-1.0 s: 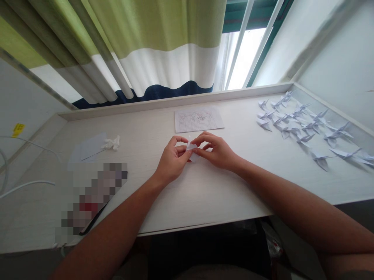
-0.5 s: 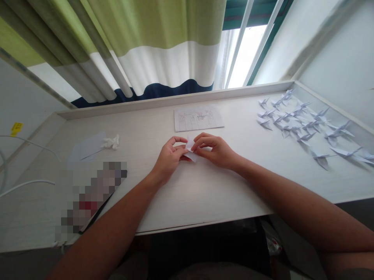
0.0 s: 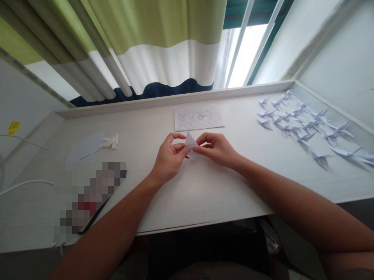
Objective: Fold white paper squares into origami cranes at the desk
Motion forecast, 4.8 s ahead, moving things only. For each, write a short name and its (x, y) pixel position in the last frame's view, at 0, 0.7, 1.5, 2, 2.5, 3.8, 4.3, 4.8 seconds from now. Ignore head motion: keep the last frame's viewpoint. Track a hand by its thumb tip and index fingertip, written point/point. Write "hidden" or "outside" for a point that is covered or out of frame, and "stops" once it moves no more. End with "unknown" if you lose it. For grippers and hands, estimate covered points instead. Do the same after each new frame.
left hand: (195, 146)/(185, 140) (192, 144)/(179, 138) (194, 150)/(184, 138) (194, 150)/(186, 140) (194, 145)/(184, 138) (197, 144)/(194, 143) (197, 145)/(195, 140) (197, 151)/(197, 142)
right hand: (191, 149)/(196, 148) (190, 149)/(192, 147) (193, 145)/(197, 146) (192, 146)/(197, 143) (192, 146)/(195, 144) (192, 144)/(195, 147) (194, 138)/(198, 144) (196, 141)/(198, 142)

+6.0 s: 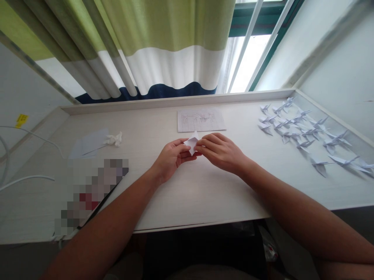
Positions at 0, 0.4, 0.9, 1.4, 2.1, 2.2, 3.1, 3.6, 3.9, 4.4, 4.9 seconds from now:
left hand: (192, 148)/(194, 142) (194, 150)/(198, 144) (199, 151)/(199, 144) (200, 150)/(197, 140) (200, 149)/(201, 142) (199, 148)/(201, 142) (200, 151)/(200, 140) (201, 152)/(200, 140) (201, 152)/(199, 139) (203, 155)/(198, 140) (203, 156)/(198, 141)
right hand: (200, 151)/(192, 153) (198, 152)/(198, 155) (200, 150)/(201, 154) (199, 151)/(198, 152) (206, 146)/(198, 148) (204, 147)/(198, 149) (200, 151)/(201, 153) (200, 151)/(200, 154) (200, 153)/(199, 153) (198, 150)/(200, 154) (198, 149)/(200, 153)

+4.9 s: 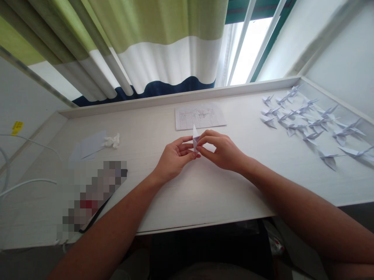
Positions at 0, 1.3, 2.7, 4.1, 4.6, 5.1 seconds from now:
partly folded white paper crane: (195, 138) (194, 146) (195, 144) (193, 144) (192, 146) (191, 142)
left hand: (202, 154)/(197, 139) (194, 152)/(200, 134) (198, 146)/(193, 142) (191, 146)/(192, 139) (191, 147)/(192, 143) (192, 144)/(187, 138)
right hand: (197, 148)/(199, 152) (197, 154)/(202, 157) (199, 145)/(192, 140) (198, 146)/(199, 139) stops

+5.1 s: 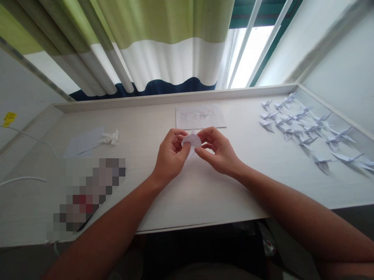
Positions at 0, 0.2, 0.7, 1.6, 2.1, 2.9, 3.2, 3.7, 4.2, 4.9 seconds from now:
partly folded white paper crane: (192, 142) (196, 144) (195, 145) (196, 152) (192, 150) (196, 153) (196, 152) (191, 146) (193, 157) (190, 161)
left hand: (193, 144)/(188, 138) (198, 147)/(191, 137) (198, 152)/(199, 148) (199, 139)/(204, 147) (197, 137)/(201, 147) (200, 143)/(203, 151) (208, 151)/(205, 148) (200, 155)/(201, 142) (203, 164)/(203, 158) (200, 166)/(201, 165)
right hand: (194, 149)/(198, 139) (192, 145)/(197, 144) (196, 144)/(198, 145) (198, 140)/(200, 144) (200, 142)/(200, 138) (196, 142)/(199, 141) (196, 142)/(199, 145) (201, 144)/(197, 135) (203, 157)/(199, 161) (200, 160)/(199, 165)

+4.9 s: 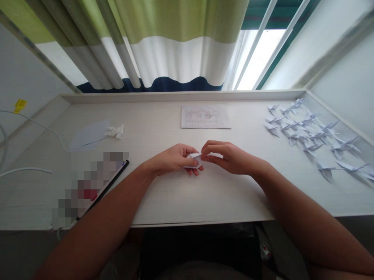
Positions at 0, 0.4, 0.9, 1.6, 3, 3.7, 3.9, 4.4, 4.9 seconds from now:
partly folded white paper crane: (195, 159) (195, 161) (197, 159) (200, 154) (197, 143) (201, 141) (201, 142) (204, 142) (208, 140)
left hand: (204, 165)/(205, 164) (202, 168)/(203, 164) (207, 151)/(207, 159) (207, 145)/(208, 154) (197, 136)/(195, 141) (197, 138)/(195, 136) (199, 137)/(197, 137) (199, 141)/(195, 142) (204, 144)/(203, 148)
right hand: (204, 159)/(203, 163) (203, 161)/(204, 163) (204, 154)/(204, 149) (203, 145)/(204, 147) (198, 146)/(197, 142) (206, 135)/(204, 138) (203, 137)/(206, 139) (205, 139)/(208, 140) (208, 139)/(210, 134)

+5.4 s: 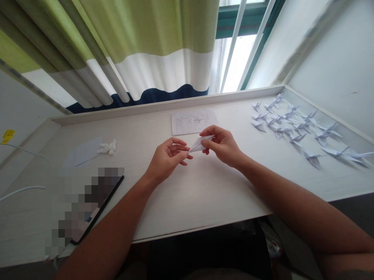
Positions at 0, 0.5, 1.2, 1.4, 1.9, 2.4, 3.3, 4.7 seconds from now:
partly folded white paper crane: (199, 144) (199, 144) (198, 146) (197, 147) (155, 182) (69, 202) (56, 196) (60, 189)
left hand: (192, 152)/(187, 147) (191, 152)/(190, 152) (191, 152)/(187, 154) (191, 153)/(191, 149) (154, 176)/(159, 191) (58, 203)/(78, 199) (48, 195)/(60, 195) (53, 189)/(64, 189)
right hand: (199, 142)/(201, 137) (200, 142)/(203, 137) (197, 145)/(200, 138) (195, 147)/(199, 141) (170, 160)/(171, 164) unknown

